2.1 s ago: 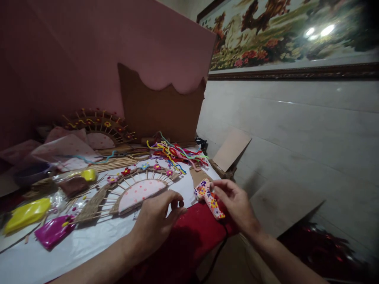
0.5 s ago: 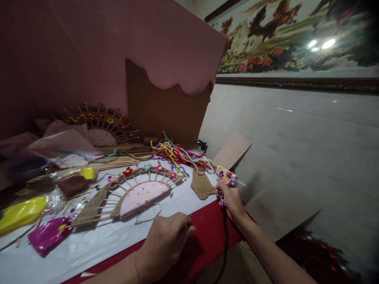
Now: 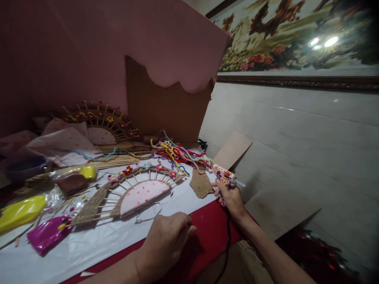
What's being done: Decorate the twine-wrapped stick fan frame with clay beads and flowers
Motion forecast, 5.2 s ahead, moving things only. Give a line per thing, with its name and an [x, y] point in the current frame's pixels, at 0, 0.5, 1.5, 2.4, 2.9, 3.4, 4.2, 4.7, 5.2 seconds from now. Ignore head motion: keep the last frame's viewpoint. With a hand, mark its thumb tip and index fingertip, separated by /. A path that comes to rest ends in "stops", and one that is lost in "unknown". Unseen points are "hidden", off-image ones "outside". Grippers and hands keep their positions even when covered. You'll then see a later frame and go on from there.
floral-patterned hot glue gun: [223, 179] [219, 177] [195, 179] [193, 180] [194, 180] [194, 180] [200, 174] [212, 179] [201, 194]
left hand: [189, 226]/[188, 232] [189, 226]/[188, 232] [190, 227]/[188, 233] [191, 229]/[189, 233] [191, 229]/[188, 233] [191, 229]/[188, 234] [191, 229]/[188, 235] [192, 229]/[188, 234] [184, 220]/[185, 221]
right hand: [217, 179]/[215, 190] [214, 179]/[210, 183] [191, 181]/[194, 192] [190, 181]/[196, 194] [191, 182]/[194, 192] [190, 183]/[192, 192] [197, 175]/[196, 185] [207, 185]/[208, 187] [208, 202]/[203, 186]

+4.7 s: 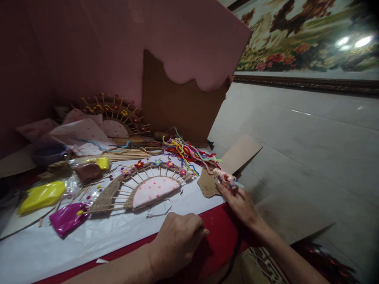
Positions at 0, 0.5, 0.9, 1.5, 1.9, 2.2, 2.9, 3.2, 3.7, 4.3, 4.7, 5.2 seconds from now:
floral-patterned hot glue gun: [226, 180] [213, 195] [214, 188] stops
left hand: [204, 229]/[199, 233] [196, 219]/[197, 220] [197, 216]/[195, 217] [194, 218]/[193, 217] [200, 206]/[198, 220] [198, 204]/[194, 222] [200, 206]/[200, 218] [199, 204]/[196, 219] [197, 202]/[196, 214] [198, 203]/[195, 214] [196, 200]/[195, 214] [197, 203]/[196, 216]
right hand: [219, 186]/[219, 188] [219, 203]/[214, 187] [204, 206]/[201, 214] [197, 215]/[198, 217] [205, 214]/[201, 215] [203, 211]/[200, 211] [202, 211]/[197, 209] stops

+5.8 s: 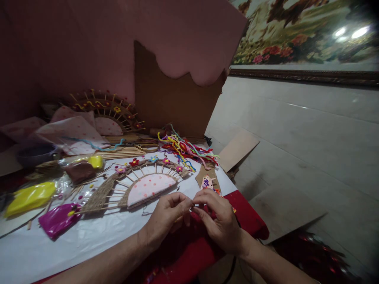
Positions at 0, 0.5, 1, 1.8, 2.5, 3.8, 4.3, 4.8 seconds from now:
left hand: [193, 199]/[191, 212] [193, 202]/[191, 213] [193, 199]/[189, 209] [190, 195]/[190, 204] [194, 197]/[194, 208] [195, 202]/[193, 214] stops
right hand: [197, 208]/[193, 207] [197, 207]/[191, 204] [195, 207]/[193, 205] [192, 170]/[191, 170] [190, 171]/[187, 172] [196, 178]/[189, 176] [195, 178]/[189, 178] [197, 175]/[188, 174]

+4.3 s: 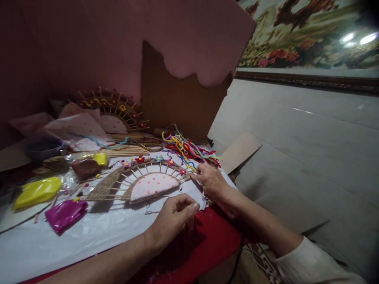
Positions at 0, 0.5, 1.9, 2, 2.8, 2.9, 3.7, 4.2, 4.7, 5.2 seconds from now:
twine-wrapped stick fan frame: [146, 183] [145, 183] [145, 183] [145, 183] [146, 178] [146, 178] [156, 186] [153, 191] [149, 201] [147, 199]
small piece of yellow clay: hidden hidden hidden hidden hidden hidden [117, 176] [132, 186] [120, 181] [122, 185]
left hand: [200, 203]/[197, 215] [200, 204]/[197, 214] [222, 245]/[221, 247] [217, 251]/[219, 254] [98, 162]/[100, 169] [99, 163]/[100, 170] [126, 176]/[123, 169] [133, 183]/[140, 181] [122, 176]/[126, 184] [122, 175]/[123, 191]
right hand: [198, 178]/[192, 179] [201, 176]/[191, 174] [172, 189]/[173, 189] [172, 184]/[172, 185] [135, 207]/[132, 197] [135, 209]/[136, 198] [137, 211]/[148, 211] [149, 197]/[149, 201] [154, 195]/[152, 198] [155, 191]/[153, 195]

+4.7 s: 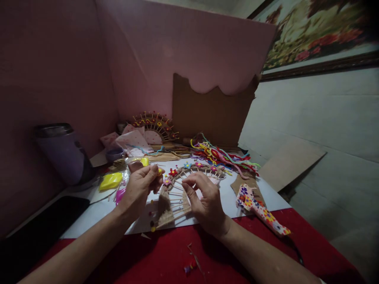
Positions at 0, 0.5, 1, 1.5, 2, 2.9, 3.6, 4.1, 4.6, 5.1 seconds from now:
twine-wrapped stick fan frame: [181, 191] [180, 190] [180, 191] [179, 190] [180, 190] [180, 189] [185, 187] stops
small piece of yellow clay: [160, 170] [161, 173] [163, 173] [165, 175] [156, 171] [160, 172] [157, 170] [156, 167] stops
left hand: [161, 166]/[164, 174] [162, 166]/[162, 180] [164, 170]/[164, 173] [169, 176]/[169, 172] [164, 171]/[157, 173] [164, 174]/[161, 169] [163, 171]/[159, 170] [159, 167]/[158, 172] [159, 166]/[158, 172] [157, 163]/[156, 170]
right hand: [186, 185]/[184, 187] [187, 182]/[185, 186] [187, 182]/[185, 186] [186, 184]/[184, 188] [187, 183]/[185, 187] [179, 195]/[178, 198] [168, 213]/[171, 216] stops

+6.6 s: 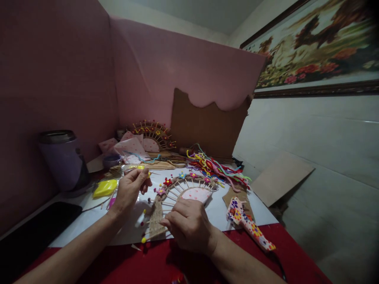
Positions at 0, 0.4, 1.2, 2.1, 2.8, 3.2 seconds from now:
left hand: [149, 169]/[149, 181] [150, 170]/[149, 181] [151, 171]/[152, 176] [155, 175]/[151, 177] [145, 166]/[145, 179] [153, 175]/[147, 174]
right hand: [163, 222]/[170, 225] [163, 222]/[169, 225] [172, 210]/[172, 214] [163, 218]/[164, 218] [161, 221]/[163, 223] [161, 221]/[165, 223]

